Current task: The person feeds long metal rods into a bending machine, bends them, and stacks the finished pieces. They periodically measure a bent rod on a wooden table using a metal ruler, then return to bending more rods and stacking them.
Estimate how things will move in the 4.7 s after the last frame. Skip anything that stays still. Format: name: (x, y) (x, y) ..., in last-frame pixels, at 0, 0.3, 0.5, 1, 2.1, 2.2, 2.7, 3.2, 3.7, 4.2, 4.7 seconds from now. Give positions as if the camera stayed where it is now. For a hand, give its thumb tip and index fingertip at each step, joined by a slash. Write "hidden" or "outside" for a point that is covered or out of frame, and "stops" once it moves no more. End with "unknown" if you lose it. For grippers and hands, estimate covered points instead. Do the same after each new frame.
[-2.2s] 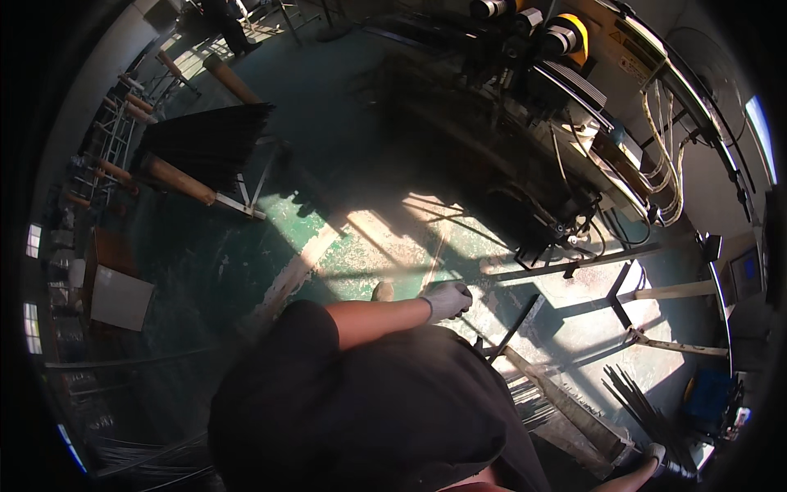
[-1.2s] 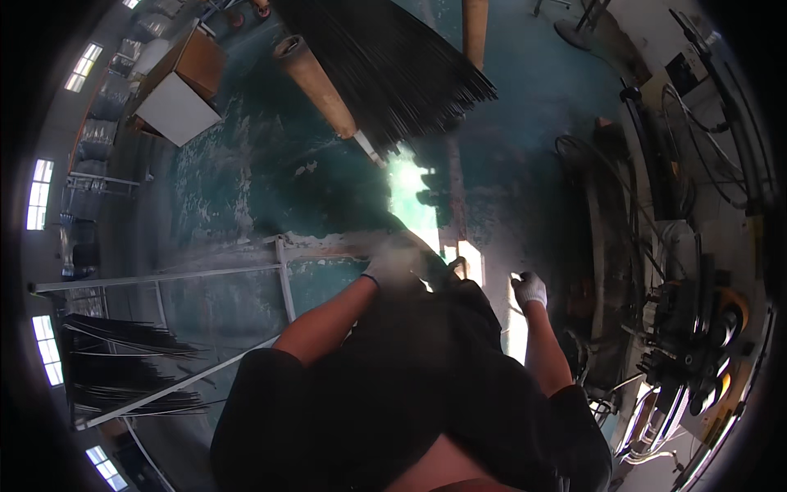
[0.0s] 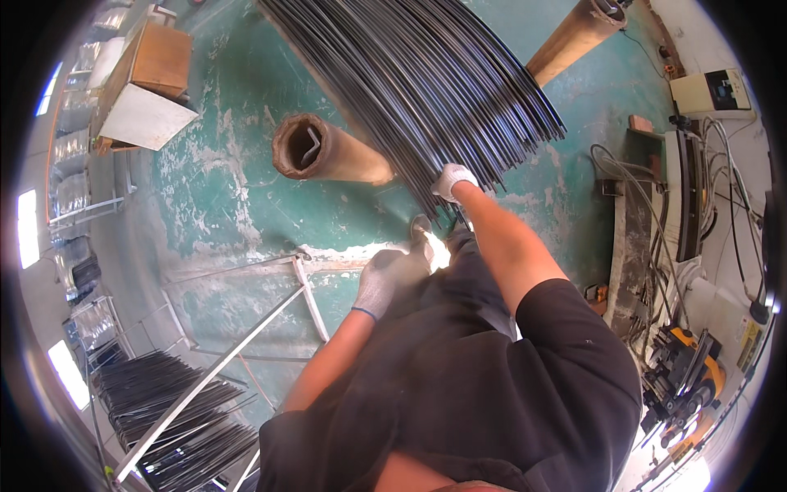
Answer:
bundle of black metal rods: (387, 111) (385, 109) (384, 106) (402, 111) (618, 389) (628, 388) (675, 374) (683, 362) (680, 359) (680, 364) (680, 347)
left hand: (395, 259)/(398, 254) (378, 247)/(378, 244) (384, 253)/(384, 249) (427, 205)/(432, 209) (670, 330)/(670, 328) (678, 348)/(679, 346) (733, 265)/(733, 269) (724, 244)/(721, 245) (724, 266)/(723, 272) (723, 274)/(718, 277) (721, 277)/(718, 278)
right hand: (436, 190)/(446, 181) (435, 192)/(444, 180) (432, 186)/(445, 179) (493, 247)/(505, 251) (585, 432)/(594, 421) (599, 419)/(603, 411) (638, 429)/(640, 423) (663, 405)/(661, 402) (659, 390)/(658, 390) (656, 407)/(655, 402) (626, 398)/(625, 390)

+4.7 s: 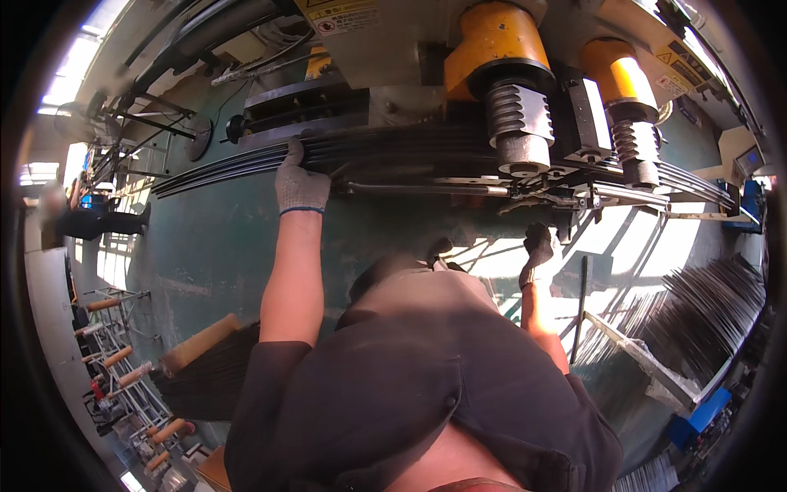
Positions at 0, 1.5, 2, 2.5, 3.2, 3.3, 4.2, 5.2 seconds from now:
bundle of black metal rods: (449, 150) (401, 140) (389, 142) (473, 154) (473, 154) (473, 154) (473, 154) (573, 185)
left hand: (290, 139)/(302, 131) (170, 176)/(170, 171) (163, 183)/(173, 174) (171, 206)/(187, 195) (345, 202)/(350, 199) (342, 193)/(350, 194) (279, 158)/(299, 151) unknown
right hand: (548, 230)/(537, 228) (475, 277)/(472, 280) (468, 278)/(467, 280) (456, 277)/(459, 282) (505, 232)/(506, 236) (499, 250)/(500, 255) (511, 253)/(513, 246) (686, 209)/(687, 199)

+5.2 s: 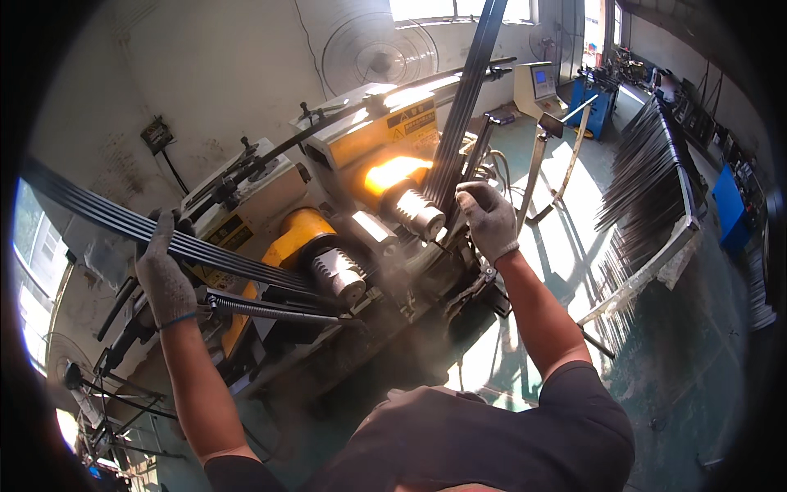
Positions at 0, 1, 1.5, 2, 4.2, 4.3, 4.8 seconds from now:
bundle of black metal rods: (387, 273) (385, 279) (387, 280) (388, 279) (455, 456) (453, 474) outside
left hand: (161, 216)/(171, 211) (256, 126)/(247, 133) (248, 128)/(241, 134) (241, 127)/(233, 131) (274, 491)/(266, 485) outside outside
right hand: (461, 197)/(460, 191) (375, 54)/(376, 68) (373, 55)/(375, 66) (374, 54)/(378, 62) (346, 297)/(345, 277) (331, 324)/(329, 303) outside

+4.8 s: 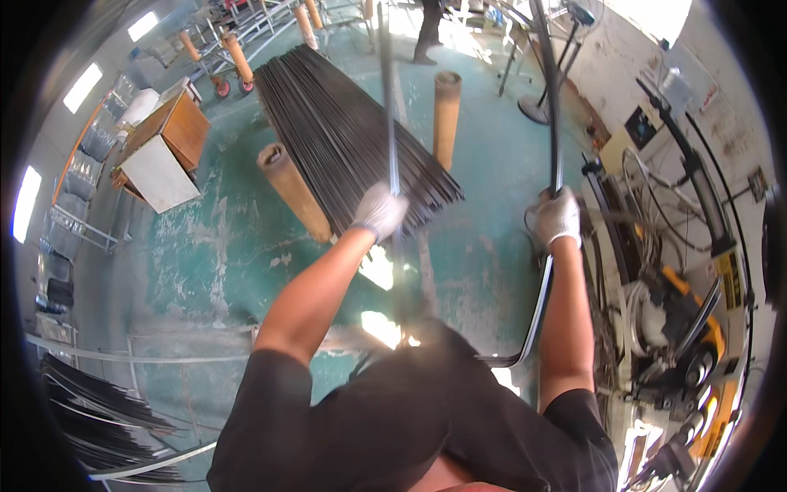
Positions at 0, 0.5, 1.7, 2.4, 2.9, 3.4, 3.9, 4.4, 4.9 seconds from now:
bundle of black metal rods: (482, 360) (289, 249) (210, 218) (254, 179) (285, 177) (290, 193) (283, 167) stops
single U-shaped metal rod: hidden hidden hidden hidden hidden hidden (271, 171) (238, 163) (242, 156)
left hand: (399, 197)/(394, 196) (203, 158)/(203, 156) (215, 179)/(215, 177) (271, 147)/(272, 145) (292, 146)/(296, 146) (286, 165)/(288, 167) (276, 144)/(279, 142) (255, 126)/(252, 128) (250, 126)/(245, 126)
right hand: (546, 191)/(551, 196) (357, 111)/(363, 107) (273, 135)/(285, 135) (316, 148)/(323, 155) (352, 162)/(355, 170) (357, 179)/(363, 187) (337, 149)/(340, 160) (294, 143)/(300, 152) (281, 142)/(286, 151)

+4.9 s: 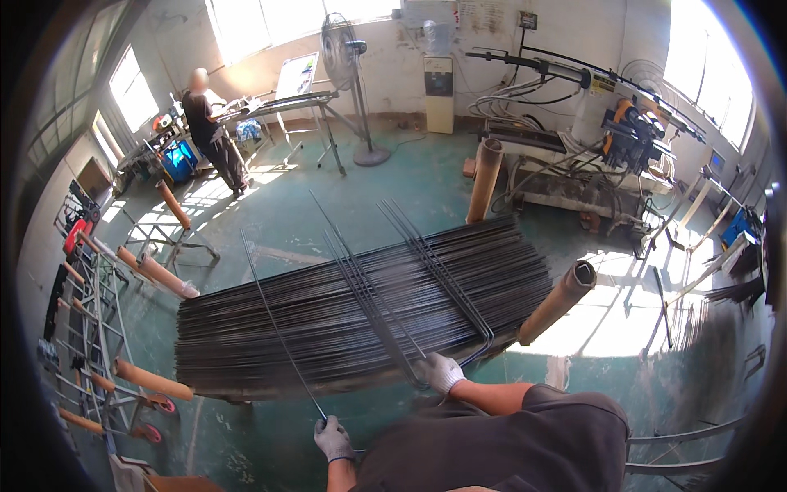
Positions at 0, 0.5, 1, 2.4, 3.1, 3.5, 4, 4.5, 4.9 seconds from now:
single U-shaped metal rod: (400, 430) (392, 419) (349, 446) outside outside outside stops
left hand: (330, 415)/(329, 423) (322, 407)/(321, 411) (288, 453)/(285, 452) outside outside outside outside stops
right hand: (419, 362)/(425, 362) (410, 348)/(417, 351) (346, 375)/(354, 373) (185, 490)/(185, 485) outside outside outside stops

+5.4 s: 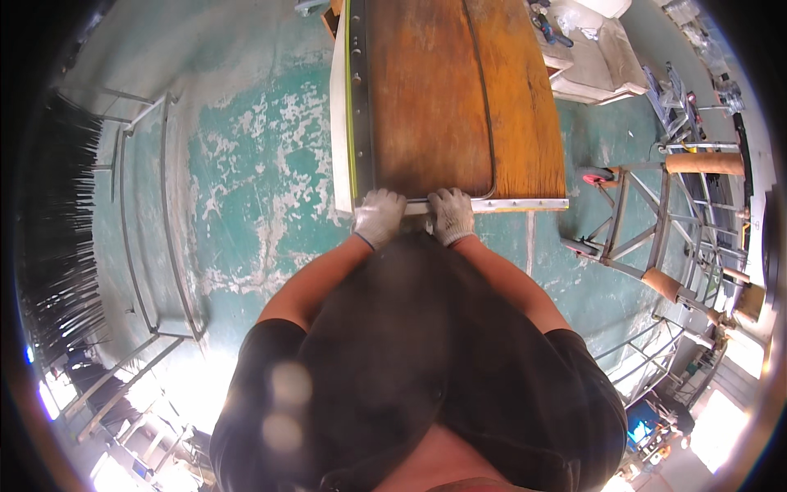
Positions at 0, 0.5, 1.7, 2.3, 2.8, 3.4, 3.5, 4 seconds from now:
single U-shaped metal rod: (424, 199) (424, 200) (446, 210) (448, 212) (435, 196) stops
left hand: (400, 214)/(399, 205) (399, 216)/(397, 206) (395, 215)/(395, 204) (376, 211)/(379, 204) (385, 210)/(390, 200) (403, 217)/(403, 209) stops
right hand: (431, 213)/(433, 201) (430, 214)/(434, 205) (504, 169)/(505, 165) (422, 174)/(433, 171) (443, 207)/(449, 193) (437, 212)/(440, 198) stops

